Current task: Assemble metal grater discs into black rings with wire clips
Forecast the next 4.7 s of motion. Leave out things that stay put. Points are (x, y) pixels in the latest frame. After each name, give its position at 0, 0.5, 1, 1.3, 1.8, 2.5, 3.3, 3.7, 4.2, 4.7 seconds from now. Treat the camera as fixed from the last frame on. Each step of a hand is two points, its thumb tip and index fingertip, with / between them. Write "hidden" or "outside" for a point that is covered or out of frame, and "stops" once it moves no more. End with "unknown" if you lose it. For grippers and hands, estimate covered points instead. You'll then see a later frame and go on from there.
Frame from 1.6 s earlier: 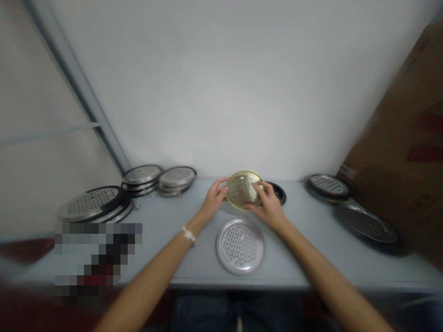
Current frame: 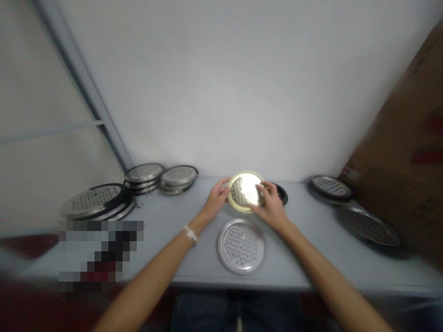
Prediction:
gold perforated metal disc: (246, 192) (246, 192) (244, 194) (244, 195) (243, 193) (242, 195) (233, 195) stops
left hand: (233, 188)/(233, 181) (233, 189)/(232, 181) (233, 190)/(232, 183) (233, 190)/(231, 183) (231, 190)/(230, 183) (230, 192)/(229, 187) (222, 192)/(220, 187) (222, 196)/(222, 190) (234, 201)/(237, 202) (246, 216)/(244, 218)
right hand: (250, 204)/(255, 186) (248, 207)/(254, 187) (258, 199)/(253, 189) (257, 200)/(253, 190) (255, 202)/(251, 187) (251, 202)/(250, 187) (252, 208)/(249, 204) (249, 216)/(247, 213) stops

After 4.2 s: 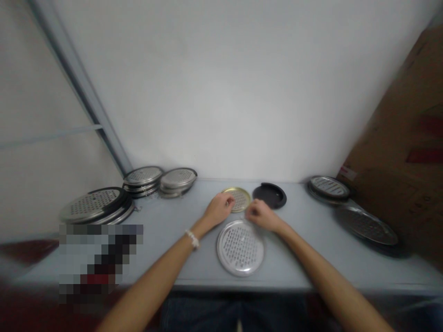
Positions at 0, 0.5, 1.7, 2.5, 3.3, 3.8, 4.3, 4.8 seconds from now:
left hand: (233, 203)/(236, 203) (245, 218)/(243, 220) (238, 213)/(237, 216) (239, 208)/(243, 208) (234, 208)/(243, 211) (241, 210)/(245, 211) stops

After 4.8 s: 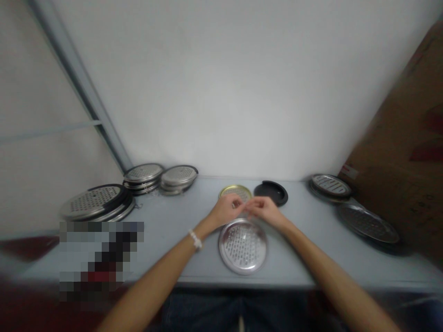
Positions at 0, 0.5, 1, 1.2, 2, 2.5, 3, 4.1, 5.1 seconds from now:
left hand: (245, 205)/(245, 209) (244, 202)/(242, 205) (248, 212)/(246, 214) (249, 215)/(246, 216) (247, 205)/(244, 204) stops
right hand: (245, 208)/(245, 209) (245, 204)/(248, 206) (247, 208)/(248, 210) (249, 213)/(250, 214) (245, 205)/(247, 207) (248, 204)/(253, 204) (250, 205)/(250, 206) (249, 204)/(250, 209) (246, 206)/(247, 209)

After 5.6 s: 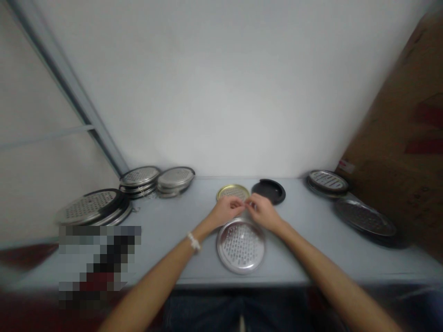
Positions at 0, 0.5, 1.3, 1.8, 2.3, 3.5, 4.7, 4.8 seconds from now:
right hand: (247, 205)/(246, 208) (248, 208)/(246, 213) (248, 209)/(246, 212) (248, 207)/(244, 210) (243, 205)/(246, 208) (248, 199)/(246, 199) (245, 203)/(246, 206) (245, 203)/(245, 207)

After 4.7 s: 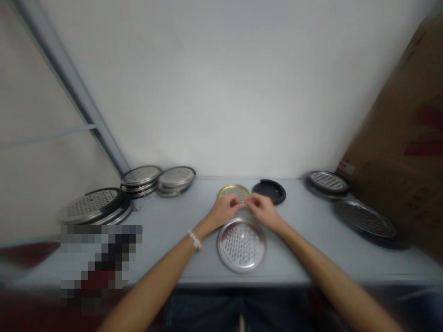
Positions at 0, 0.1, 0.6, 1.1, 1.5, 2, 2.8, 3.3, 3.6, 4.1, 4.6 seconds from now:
silver perforated metal disc: (242, 244) (242, 244) (242, 244) (242, 244) (242, 244) (242, 244) (242, 244) (242, 244) (242, 244) (242, 244) (244, 211)
left hand: (243, 205)/(240, 208) (243, 205)/(239, 208) (242, 206)/(239, 209) (241, 206)/(239, 209) (243, 206)/(242, 209) (243, 206)/(239, 208) (242, 209)/(242, 210) (236, 209)/(236, 211) (236, 209)/(236, 211) (245, 217)/(240, 218) (233, 192)/(231, 193)
right hand: (246, 203)/(246, 206) (245, 203)/(246, 207) (245, 204)/(244, 209) (245, 205)/(245, 209) (247, 201)/(247, 205) (246, 201)/(249, 205) (253, 193)/(255, 198) (250, 197)/(251, 195) (250, 195)/(251, 198) (252, 192)/(255, 199) (259, 191)/(263, 188)

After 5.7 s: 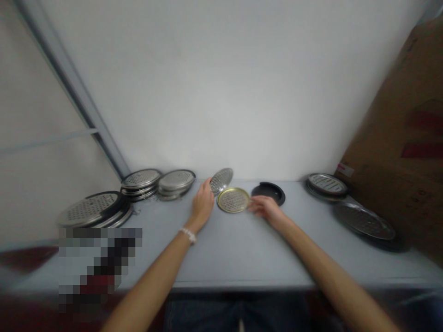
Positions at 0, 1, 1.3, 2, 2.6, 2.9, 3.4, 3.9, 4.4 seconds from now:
silver perforated metal disc: (220, 183) (234, 198) (234, 200) (237, 203) (238, 202) (240, 204) (234, 198) (238, 201) (240, 203)
black round ring holder: (268, 194) (268, 194) (268, 194) (268, 194) (268, 194) (268, 194) (268, 194) (259, 200) (250, 203)
left hand: (209, 192)/(211, 179) (222, 199)/(222, 191) (224, 201)/(223, 193) (230, 205)/(226, 193) (230, 193)/(228, 189) (231, 194)/(232, 195) (225, 190)/(226, 196) (227, 195)/(227, 197) (229, 200)/(229, 200)
right hand: (252, 199)/(251, 199) (250, 202)/(250, 195) (250, 202)/(250, 196) (252, 204)/(252, 198) (250, 196)/(250, 206) (251, 196)/(252, 205) (274, 189)/(277, 188) (269, 198)/(269, 192) (261, 199)/(260, 198)

